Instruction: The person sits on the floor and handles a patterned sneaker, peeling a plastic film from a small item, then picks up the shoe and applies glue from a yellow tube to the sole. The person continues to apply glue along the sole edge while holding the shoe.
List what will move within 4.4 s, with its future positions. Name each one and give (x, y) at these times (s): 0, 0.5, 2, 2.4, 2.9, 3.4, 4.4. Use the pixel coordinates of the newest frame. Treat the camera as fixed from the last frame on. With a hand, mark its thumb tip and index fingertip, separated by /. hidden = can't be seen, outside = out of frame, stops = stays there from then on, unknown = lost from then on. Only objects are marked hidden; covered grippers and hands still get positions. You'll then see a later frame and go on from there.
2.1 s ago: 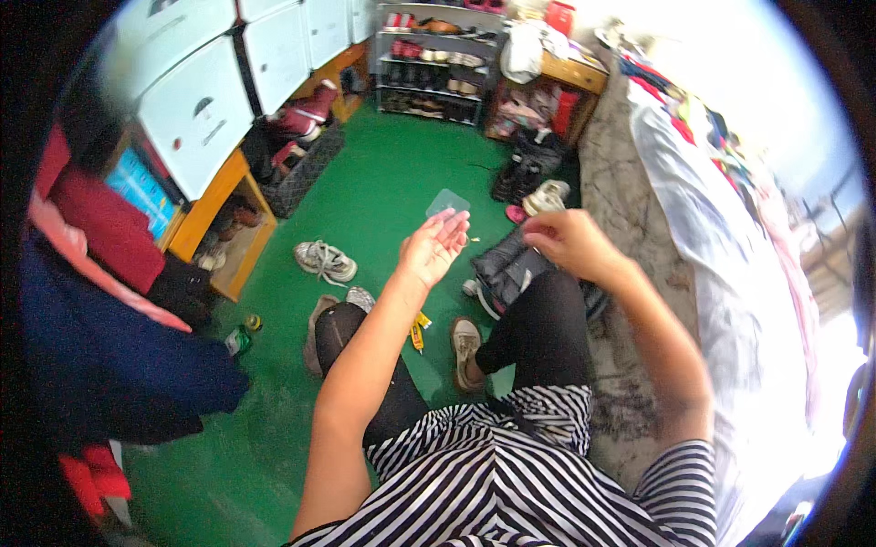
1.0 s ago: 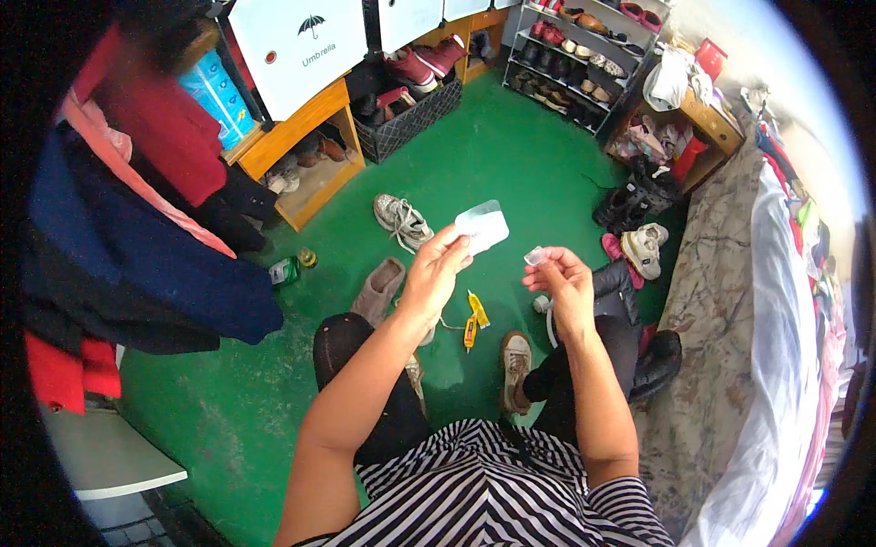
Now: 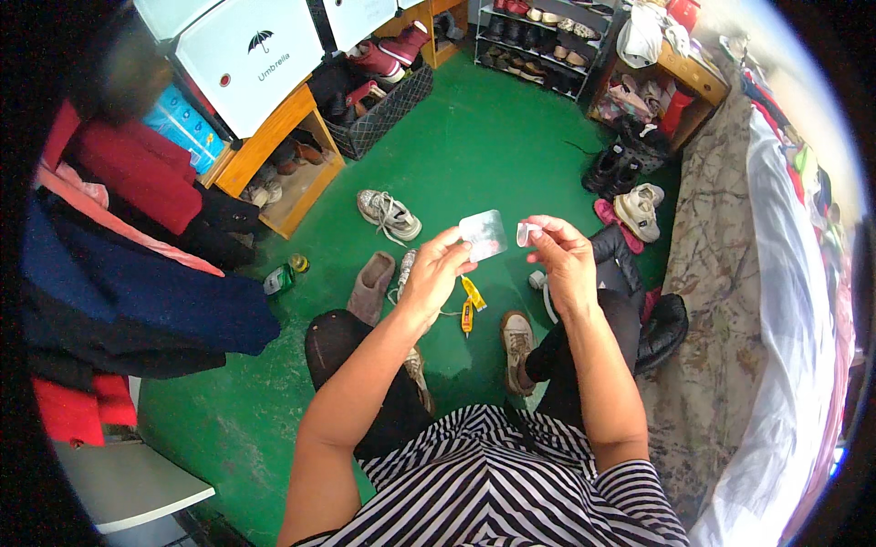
small clear plastic hook piece: (527, 234) (522, 243) (496, 250) (494, 252) (492, 250) hidden hidden
left hand: (468, 244)/(482, 229) (477, 251)/(491, 236) (478, 256)/(493, 246) (479, 255)/(493, 247) (478, 257)/(493, 249) (477, 258)/(492, 248) (470, 256)/(486, 251)
right hand: (534, 232)/(528, 220) (530, 240)/(524, 229) (514, 264)/(506, 253) (510, 265)/(502, 255) (509, 265)/(500, 253) (507, 267)/(496, 252) (506, 269)/(492, 256)

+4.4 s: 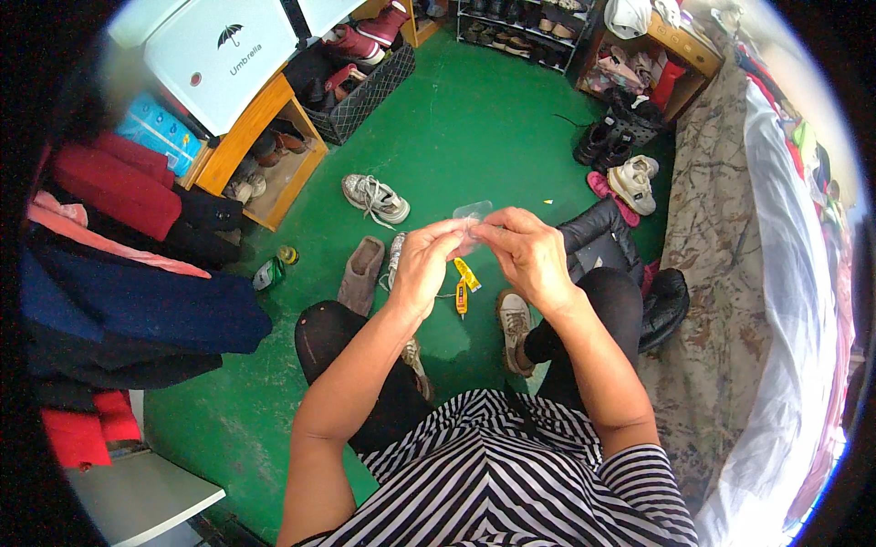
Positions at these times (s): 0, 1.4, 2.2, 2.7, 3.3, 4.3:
clear square plastic adhesive pad: (472, 222) (473, 223) (490, 253) (491, 222) (470, 212) (469, 234)
small clear plastic hook piece: hidden hidden (486, 253) (492, 221) hidden hidden
left hand: (457, 230)/(474, 223) (457, 228)/(473, 223) (470, 239)/(489, 246) (439, 201)/(482, 221) (464, 218)/(474, 215) (465, 233)/(475, 229)
right hand: (496, 242)/(480, 229) (494, 242)/(483, 229) (513, 219)/(502, 230) (516, 222)/(510, 231) (475, 240)/(467, 236) (495, 221)/(483, 239)

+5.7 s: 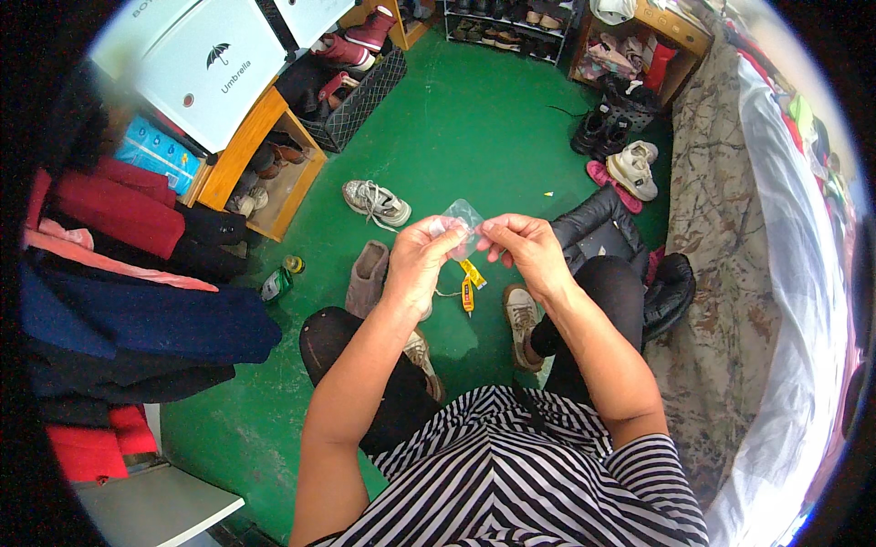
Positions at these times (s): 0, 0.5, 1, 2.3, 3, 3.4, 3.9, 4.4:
small clear plastic hook piece: hidden hidden hidden hidden hidden (488, 217) (527, 192) (476, 232)
left hand: (458, 226)/(462, 227) (458, 228)/(462, 224) (461, 229)/(464, 223) (456, 225)/(462, 222) (461, 225)/(473, 224) (447, 222)/(468, 221) stops
right hand: (485, 226)/(477, 233) (485, 224)/(476, 231) (487, 222)/(477, 228) (483, 224)/(476, 229) (474, 238)/(490, 225) (493, 217)/(496, 221) (524, 195)/(519, 208) (485, 228)/(500, 230)

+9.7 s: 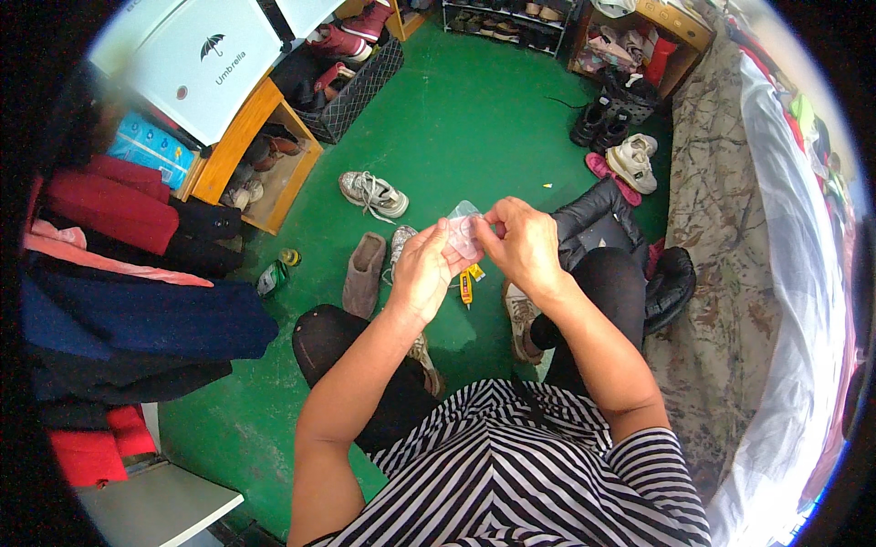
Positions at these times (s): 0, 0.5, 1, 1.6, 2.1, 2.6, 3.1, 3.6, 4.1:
clear square plastic adhesive pad: (464, 228) (459, 225) (460, 222) (462, 204) (472, 232) (484, 219) stops
left hand: (438, 217)/(467, 220) (434, 218)/(463, 217) (438, 215)/(459, 211) (438, 197)/(451, 202) (461, 228)/(462, 228) (466, 271)/(470, 273) (470, 303)/(471, 306) (458, 297)/(463, 306) (419, 291)/(411, 287)
right hand: (478, 222)/(494, 226) (474, 220)/(491, 225) (475, 216)/(486, 219) (579, 140)/(575, 149) (589, 157)/(589, 169) (581, 159)/(583, 168) (566, 165)/(570, 174) (546, 174)/(558, 179) (531, 166)/(543, 176)

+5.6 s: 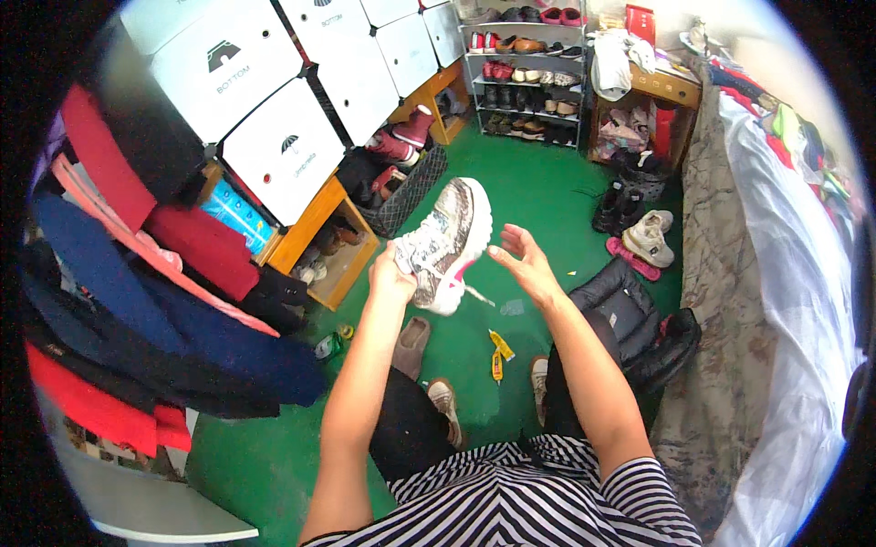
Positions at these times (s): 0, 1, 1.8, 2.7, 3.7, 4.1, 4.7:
patterned sneaker with loose white sole: (445, 246) (470, 279) (459, 283) (491, 265) (499, 277) stops
left hand: (393, 240)/(412, 234) (466, 283)/(437, 243) (462, 287)/(442, 244) (482, 314)/(459, 267) (465, 314)/(496, 295) (471, 318)/(497, 300) (486, 338)/(488, 307)
right hand: (493, 248)/(508, 228) (499, 267)/(481, 236) (504, 263)/(476, 248) (555, 251)/(520, 220) (544, 289)/(508, 247) (542, 290)/(506, 251) (535, 293)/(500, 256)

